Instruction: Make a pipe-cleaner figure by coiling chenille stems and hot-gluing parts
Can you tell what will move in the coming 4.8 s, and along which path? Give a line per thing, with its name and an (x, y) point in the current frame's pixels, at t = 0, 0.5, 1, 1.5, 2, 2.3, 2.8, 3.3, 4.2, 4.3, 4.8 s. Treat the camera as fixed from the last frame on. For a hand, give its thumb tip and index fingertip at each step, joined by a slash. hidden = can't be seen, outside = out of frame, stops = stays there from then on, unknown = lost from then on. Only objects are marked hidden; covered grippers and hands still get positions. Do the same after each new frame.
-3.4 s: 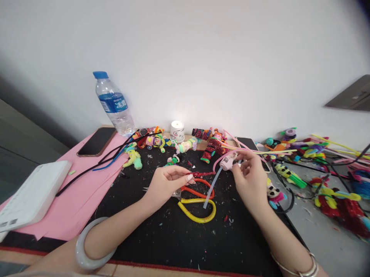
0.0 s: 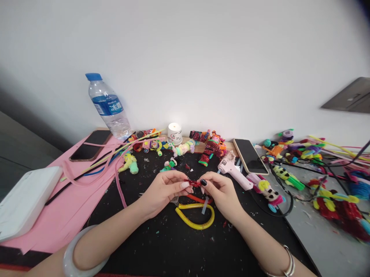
pink hot glue gun: (232, 168) (232, 168) (232, 168) (232, 168) (232, 168) (232, 168) (229, 165) (234, 165) (222, 182) (225, 181) (222, 184)
red glittery pipe-cleaner piece: (195, 184) (195, 187) (193, 185) (193, 187) (194, 183) (196, 185) (185, 171) (183, 170) (186, 176) (186, 177) (189, 182)
left hand: (190, 183)/(188, 181) (191, 188)/(193, 182) (191, 183)/(190, 179) (192, 187)/(192, 184) (190, 181)/(193, 178) (192, 186)/(191, 181) (182, 171)/(181, 167) (181, 169)/(182, 161) (185, 176)/(187, 167) (187, 178)/(189, 169) (190, 181)/(192, 174)
right hand: (201, 180)/(200, 186) (200, 186)/(202, 188) (198, 186)/(201, 189) (196, 190)/(200, 187) (199, 185)/(203, 185) (202, 181)/(203, 184) (230, 171)/(232, 157) (235, 173)/(237, 164) (221, 189)/(217, 184) (223, 187)/(221, 187) (219, 193)/(211, 185)

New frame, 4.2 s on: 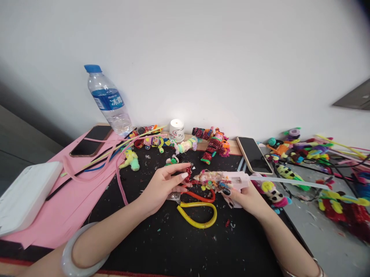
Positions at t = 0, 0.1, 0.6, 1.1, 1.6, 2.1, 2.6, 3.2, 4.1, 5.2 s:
pink hot glue gun: (227, 182) (229, 180) (226, 184) (226, 184) (227, 183) (229, 182) (253, 159) (234, 163) (236, 168) (236, 168)
red glittery pipe-cleaner piece: (188, 174) (189, 176) (192, 181) (192, 181) (192, 181) (191, 180) (189, 175) (190, 174) (199, 187) (203, 190)
left hand: (188, 174)/(190, 165) (189, 176)/(192, 167) (192, 180)/(195, 172) (192, 179)/(195, 172) (192, 180)/(194, 173) (192, 179)/(193, 174) (190, 175)/(190, 169) (190, 176)/(190, 169) (198, 186)/(198, 179) (201, 193)/(202, 184)
right hand: (225, 189)/(220, 183) (227, 186)/(225, 186) (223, 193)/(214, 183) (222, 193)/(213, 185) (225, 190)/(214, 181) (224, 189)/(215, 179) (242, 165)/(239, 158) (238, 169)/(240, 156) (210, 192)/(205, 195) (210, 189)/(211, 196)

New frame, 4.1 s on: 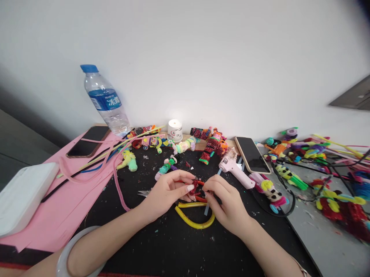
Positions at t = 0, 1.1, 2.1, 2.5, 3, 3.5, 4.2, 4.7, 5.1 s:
left hand: (196, 186)/(196, 179) (199, 193)/(199, 184) (197, 190)/(198, 187) (194, 184)/(196, 179) (195, 193)/(195, 188) (192, 189)/(196, 190) (189, 185)/(194, 187) (190, 189)/(195, 189) (191, 191)/(195, 188)
right hand: (207, 192)/(203, 195) (208, 189)/(209, 196) (207, 190)/(206, 197) (214, 186)/(210, 192) (212, 189)/(207, 194) (211, 189)/(208, 197) (208, 190)/(202, 186) (206, 193)/(200, 191) (206, 193)/(201, 193)

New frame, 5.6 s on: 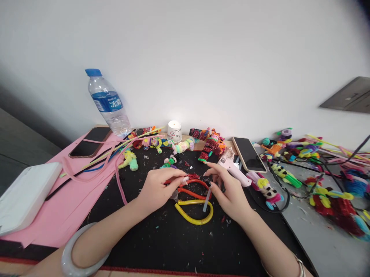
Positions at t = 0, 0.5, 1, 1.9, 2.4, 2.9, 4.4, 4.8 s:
red glittery pipe-cleaner piece: (194, 177) (182, 165) (170, 153) (175, 161) (180, 164) (183, 163) (192, 183) (192, 181)
scissors with red and yellow handles: (188, 199) (188, 199) (192, 204) (206, 185) (206, 186) (210, 185) (185, 191) (185, 191)
left hand: (185, 178)/(188, 179) (178, 167)/(177, 167) (169, 156)/(168, 156) (176, 163)/(174, 163) (179, 166)/(177, 167) (179, 165)/(178, 166) (185, 181)/(188, 182) (187, 181)/(189, 169)
right hand: (210, 183)/(206, 165) (213, 177)/(211, 179) (208, 208)/(207, 207) (200, 190)/(211, 188) (200, 190)/(212, 191) (202, 184)/(215, 194) (196, 183)/(193, 188) (200, 179)/(200, 191)

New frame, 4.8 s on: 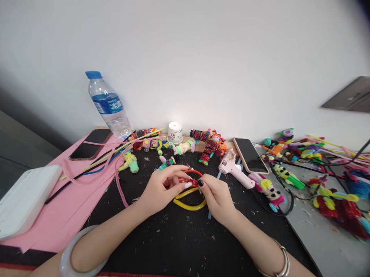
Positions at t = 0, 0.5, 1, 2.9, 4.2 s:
left hand: (189, 183)/(190, 171) (189, 191)/(190, 190) (189, 191)/(192, 191) (174, 161)/(169, 175) (181, 168)/(180, 166)
right hand: (202, 181)/(202, 193) (196, 186)/(205, 199) (197, 184)/(206, 198) (202, 181)/(209, 196) (203, 180)/(209, 195)

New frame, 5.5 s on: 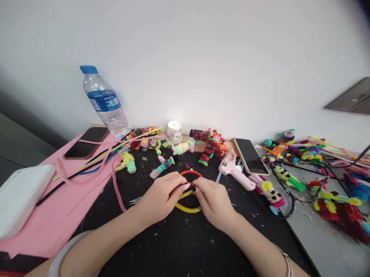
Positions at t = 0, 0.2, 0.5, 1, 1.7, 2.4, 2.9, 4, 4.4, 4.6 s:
red glittery pipe-cleaner piece: (192, 186) (191, 187) (192, 186) (192, 186) (196, 182) (192, 191) (190, 193) (197, 184) (192, 204) (192, 204)
left hand: (186, 185)/(187, 192) (186, 188)/(189, 193) (187, 186)/(190, 191) (186, 185)/(182, 196) (185, 184)/(190, 180) (191, 189)/(188, 197) (197, 198)/(191, 197) (176, 170)/(170, 183) (164, 162)/(161, 168) (163, 165)/(156, 163)
right hand: (197, 187)/(193, 194) (196, 190)/(195, 199) (196, 189)/(195, 197) (198, 187)/(198, 197) (202, 182)/(207, 196) (196, 189)/(203, 202) (197, 192)/(203, 205) (205, 179)/(212, 192) (199, 196)/(206, 206) (198, 197)/(206, 203)

